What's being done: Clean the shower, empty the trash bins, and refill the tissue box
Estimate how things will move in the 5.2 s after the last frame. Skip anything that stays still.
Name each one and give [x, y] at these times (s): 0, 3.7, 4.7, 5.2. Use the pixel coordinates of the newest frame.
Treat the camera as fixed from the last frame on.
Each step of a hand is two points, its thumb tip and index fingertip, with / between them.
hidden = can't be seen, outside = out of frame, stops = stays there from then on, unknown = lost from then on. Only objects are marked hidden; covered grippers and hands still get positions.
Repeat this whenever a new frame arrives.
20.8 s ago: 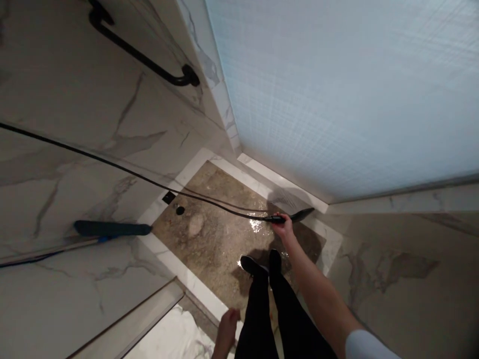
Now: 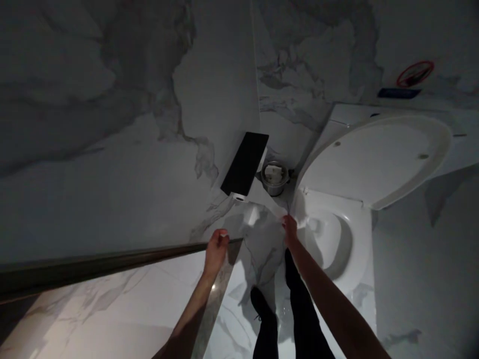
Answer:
round metal trash bin: [274, 178] [274, 178] [258, 296] [258, 297]
metal bin rim ring: [274, 164] [274, 164] [256, 276] [254, 272]
clear trash bag with used tissues: [274, 175] [274, 175] [259, 302] [259, 300]
right hand: [281, 212]/[275, 214] [279, 187]/[276, 190] [275, 298]/[274, 300] [278, 247]/[277, 247]

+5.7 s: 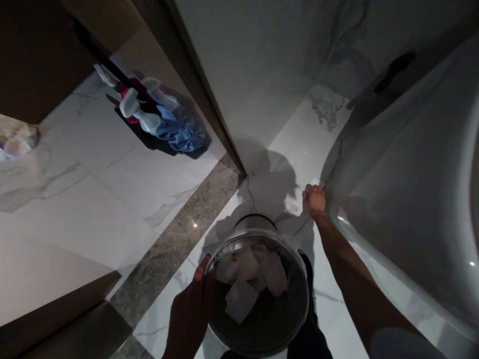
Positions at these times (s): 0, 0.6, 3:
round metal trash bin: [257, 285] [256, 282] [96, 303]
left hand: [200, 284]/[213, 267] [211, 281]/[213, 266] unknown
right hand: [306, 194]/[309, 188] [302, 221]/[301, 215] unknown

